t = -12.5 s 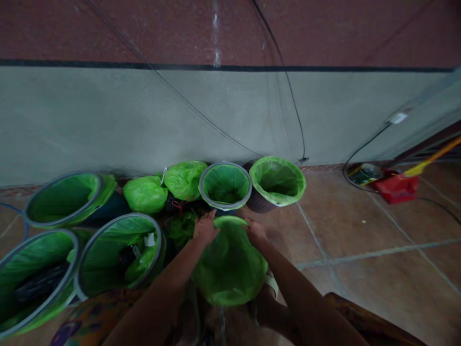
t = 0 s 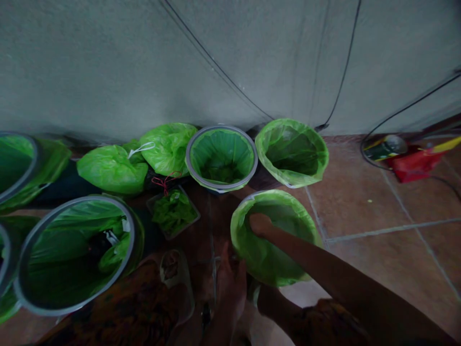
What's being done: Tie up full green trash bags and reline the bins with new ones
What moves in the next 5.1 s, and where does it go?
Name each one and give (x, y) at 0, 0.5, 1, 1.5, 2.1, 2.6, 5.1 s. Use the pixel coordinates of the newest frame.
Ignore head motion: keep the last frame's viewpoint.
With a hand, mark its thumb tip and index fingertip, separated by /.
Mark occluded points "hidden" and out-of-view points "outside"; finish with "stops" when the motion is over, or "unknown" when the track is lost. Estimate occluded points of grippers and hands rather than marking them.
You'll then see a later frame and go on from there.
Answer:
pale plastic bin: (275, 240) (275, 240) (275, 243) (287, 241) (382, 207) (344, 165) (328, 172)
empty green bin liner: (275, 237) (275, 238) (277, 240) (296, 241) (410, 201) (365, 152) (343, 159)
left hand: (244, 258)/(227, 240) (245, 259)/(229, 240) (238, 254)/(227, 240) (252, 242)/(243, 238) (336, 184)/(336, 183) (313, 212)/(309, 210) outside

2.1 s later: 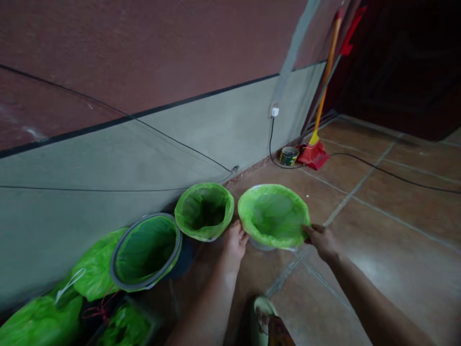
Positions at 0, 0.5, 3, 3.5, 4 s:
pale plastic bin: (272, 225) (248, 198) (237, 212) stops
empty green bin liner: (274, 215) (248, 186) (240, 198) stops
left hand: (240, 222)/(241, 220) (243, 254)/(245, 251) unknown
right hand: (301, 225)/(302, 232) (260, 200)/(260, 203) unknown

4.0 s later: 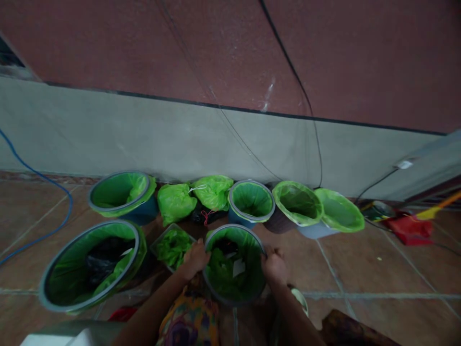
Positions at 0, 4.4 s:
dark blue bin: (235, 266) (239, 278)
gray bin rim ring: (235, 264) (272, 202)

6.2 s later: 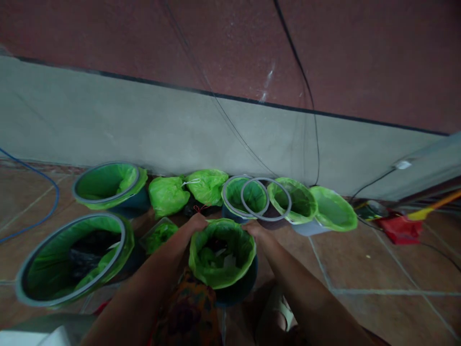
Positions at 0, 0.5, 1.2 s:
green drawstring bag with trash: hidden (226, 253) (226, 262)

